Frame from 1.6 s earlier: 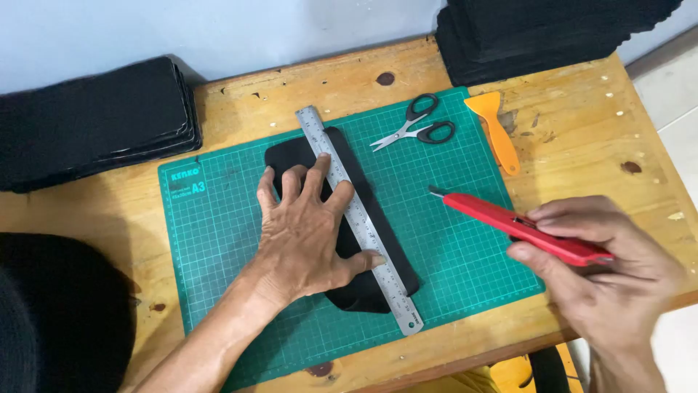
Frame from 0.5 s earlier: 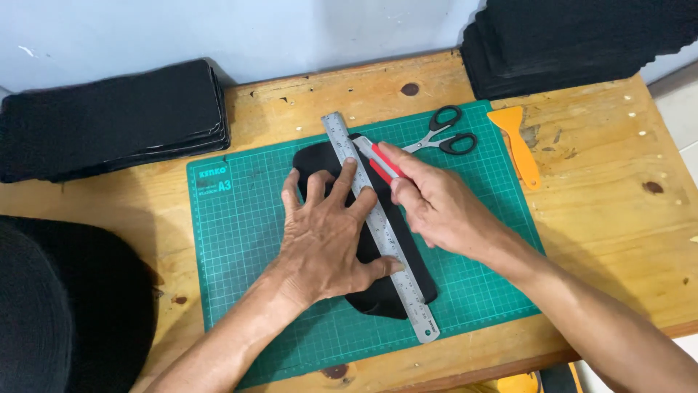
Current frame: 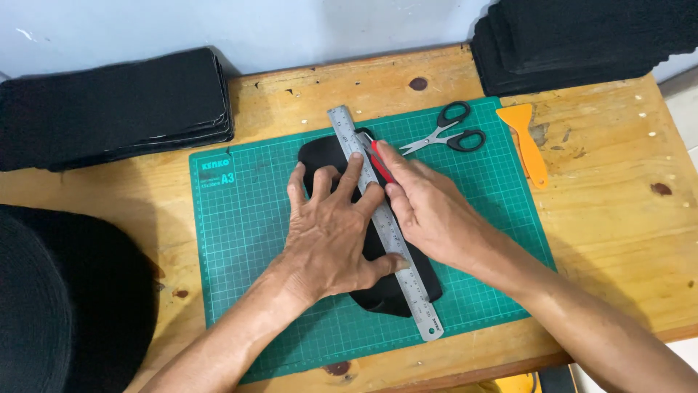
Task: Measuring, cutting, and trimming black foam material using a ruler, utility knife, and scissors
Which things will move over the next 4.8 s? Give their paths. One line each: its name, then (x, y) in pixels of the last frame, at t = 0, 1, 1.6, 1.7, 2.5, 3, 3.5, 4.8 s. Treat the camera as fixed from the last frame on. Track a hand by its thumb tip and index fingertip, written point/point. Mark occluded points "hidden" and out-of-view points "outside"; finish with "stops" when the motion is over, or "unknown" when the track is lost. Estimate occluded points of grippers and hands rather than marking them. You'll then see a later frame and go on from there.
red utility knife: (381, 167) (369, 153) (372, 167) (372, 170) (388, 205) (396, 225) (413, 263) (451, 326)
left hand: (400, 267)/(383, 193) (397, 267)/(383, 177) (398, 268)/(371, 203) (396, 268)/(371, 202) (396, 270)/(369, 195) (397, 271)/(369, 195) (404, 270)/(373, 190) (403, 271)/(366, 191)
right hand: (390, 186)/(378, 142) (379, 182)/(368, 134) (386, 190)/(371, 143) (385, 192)/(372, 148) (399, 232)/(386, 182) (417, 271)/(399, 218) (431, 315)/(412, 253) (495, 390)/(459, 339)

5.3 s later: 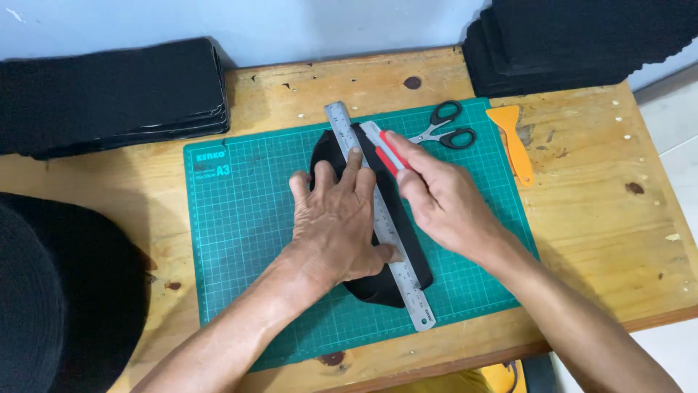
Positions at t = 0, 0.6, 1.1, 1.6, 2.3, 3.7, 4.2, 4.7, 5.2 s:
red utility knife: (389, 155) (372, 157) (369, 162) (401, 205) (445, 314) (476, 198) (476, 198) (476, 198) (489, 204)
black foam piece: (372, 226) (372, 227) (372, 228) (373, 231) (371, 234) (361, 227) (363, 226) (363, 227) (358, 236)
narrow black foam strip: hidden hidden hidden hidden (394, 193) (371, 84) (351, 79) (357, 73) (368, 99)
left hand: (397, 259)/(365, 182) (399, 261)/(367, 182) (395, 260)/(367, 181) (397, 258)/(365, 180) (396, 263)/(365, 182) (403, 260)/(364, 178) (400, 260)/(365, 183) (401, 258)/(366, 182) (377, 219)/(360, 179)
right hand: (404, 173)/(383, 135) (389, 172)/(376, 135) (380, 186)/(369, 140) (408, 249)/(394, 199) (479, 377)/(452, 326) (380, 62)/(384, 68) (351, 47)/(355, 54) (356, 61)/(366, 59) (498, 231)/(496, 204)

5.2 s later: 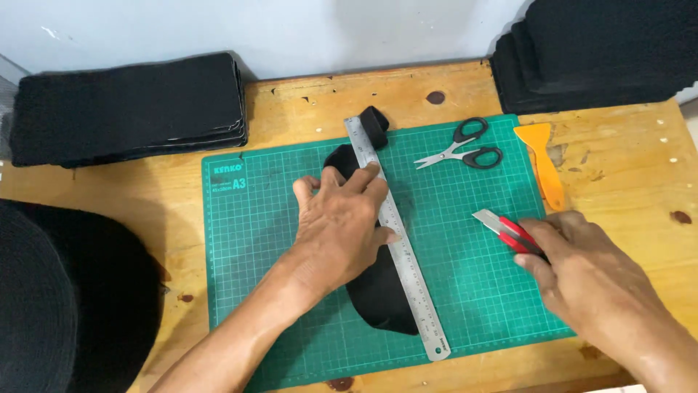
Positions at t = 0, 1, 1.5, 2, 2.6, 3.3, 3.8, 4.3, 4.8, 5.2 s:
red utility knife: (515, 235) (424, 182) (405, 179) (385, 157) (381, 152) (382, 153) (384, 159) (386, 163) (379, 152) (407, 201)
steel ruler: (397, 238) (400, 238) (399, 237) (391, 238) (380, 211) (385, 227) (386, 226) (386, 226) (385, 228) (396, 236)
narrow black foam strip: (374, 126) (374, 126) (374, 126) (374, 126) (374, 126) (374, 126) (374, 126) (374, 126) (374, 126) (404, 160)
left hand: (392, 239)/(377, 197) (396, 242)/(370, 178) (396, 241)/(372, 171) (374, 224)/(372, 178) (378, 223)/(373, 174) (384, 239)/(371, 179) (382, 236)/(370, 179) (385, 232)/(371, 176) (383, 238)/(375, 173) (395, 242)/(372, 175)
right hand: (523, 258)/(522, 228) (419, 208)/(416, 186) (400, 199)/(405, 150) (391, 206)/(395, 149) (392, 224)/(393, 148) (383, 206)/(394, 145) (386, 205)/(393, 150) (387, 206)/(395, 150) (389, 231)/(384, 149) (412, 240)/(410, 181)

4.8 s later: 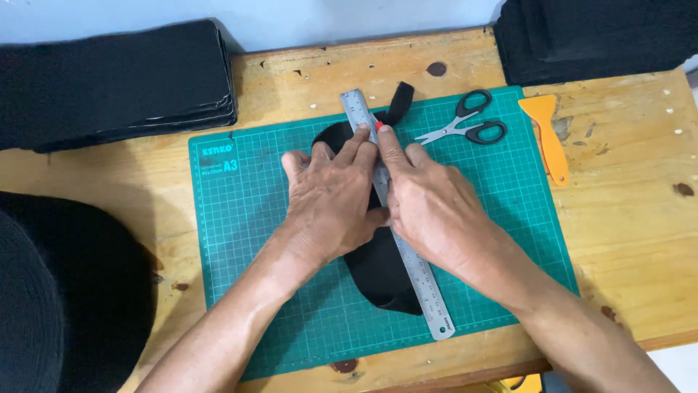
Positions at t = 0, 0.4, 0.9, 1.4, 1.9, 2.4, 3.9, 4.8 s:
red utility knife: (378, 128) (409, 179) (444, 199) (490, 159) stops
steel ruler: (387, 207) (400, 215) (403, 216) (404, 221) (402, 227) (406, 233) (436, 192) (436, 192)
black foam piece: (373, 238) (373, 238) (372, 237) (371, 236) (368, 239) (369, 235) (339, 159) (410, 167)
narrow black foam strip: (399, 104) (408, 134) (424, 124) hidden hidden hidden hidden hidden
left hand: (384, 219)/(374, 150) (396, 223)/(371, 153) (397, 220)/(373, 149) (398, 222)/(372, 148) (398, 224)/(373, 156) (391, 220)/(366, 151) (309, 148)/(289, 120) (344, 171)/(361, 154)
right hand: (391, 211)/(384, 124) (416, 219)/(413, 157) (462, 231)/(459, 191) (438, 133)/(433, 118) (665, 216)/(654, 188) (643, 297)/(665, 253) (395, 211)/(391, 235) (463, 147)/(474, 145)

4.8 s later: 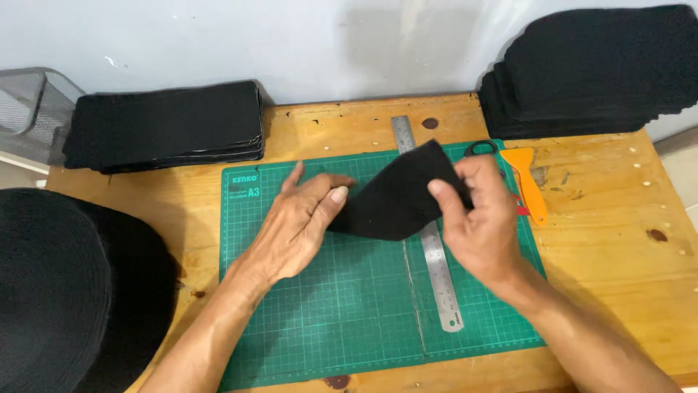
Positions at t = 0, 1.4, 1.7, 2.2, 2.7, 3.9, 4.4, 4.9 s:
black foam piece: (398, 196) (358, 250) (361, 262) (361, 273) (360, 272) (358, 274) (362, 274) (355, 270)
orange plastic scraper: (527, 181) (526, 175) (546, 145) (379, 203) (360, 198) (324, 201) (304, 195) (336, 215)
left hand: (344, 196)/(360, 185) (364, 247)/(348, 195) (368, 259)/(342, 208) (364, 272)/(341, 233) (369, 281)/(347, 238) (373, 275)/(344, 240) (371, 279)/(346, 241) (349, 274)/(344, 240)
right hand: (442, 184)/(450, 182) (528, 187)/(539, 162) (543, 178)/(568, 167) (414, 236)/(385, 201) (370, 226)/(357, 196) (337, 226)/(321, 200) (318, 215)/(302, 193) (350, 242)/(335, 216)

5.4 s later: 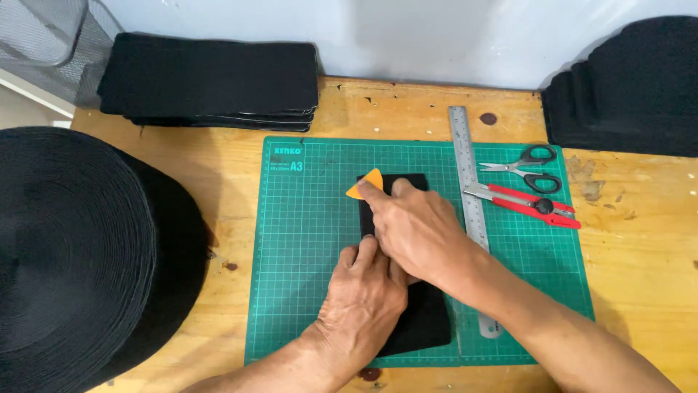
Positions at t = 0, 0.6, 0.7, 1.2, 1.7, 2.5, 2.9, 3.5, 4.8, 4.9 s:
black foam piece: (409, 273) (408, 265) (408, 265) (407, 266) (407, 263) (407, 265) (388, 259) (388, 260) (372, 255) (372, 255)
orange plastic scraper: (368, 186) (403, 204) (408, 214) (384, 179) (404, 183) (419, 171) (418, 244) (403, 222) (380, 206) (385, 217)
left hand: (386, 268)/(393, 263) (408, 265)/(393, 230) (411, 266)/(394, 229) (415, 271)/(395, 230) (414, 279)/(397, 233) (414, 277)/(398, 239) (411, 290)/(379, 224) (404, 292)/(371, 233) (405, 291)/(346, 213) (395, 290)/(347, 211)
right hand: (377, 216)/(362, 183) (416, 239)/(396, 203) (422, 249)/(403, 212) (392, 203)/(378, 175) (412, 212)/(399, 179) (427, 189)/(411, 166) (429, 278)/(413, 240) (410, 250)/(397, 217) (383, 236)/(376, 200) (395, 246)/(380, 212)

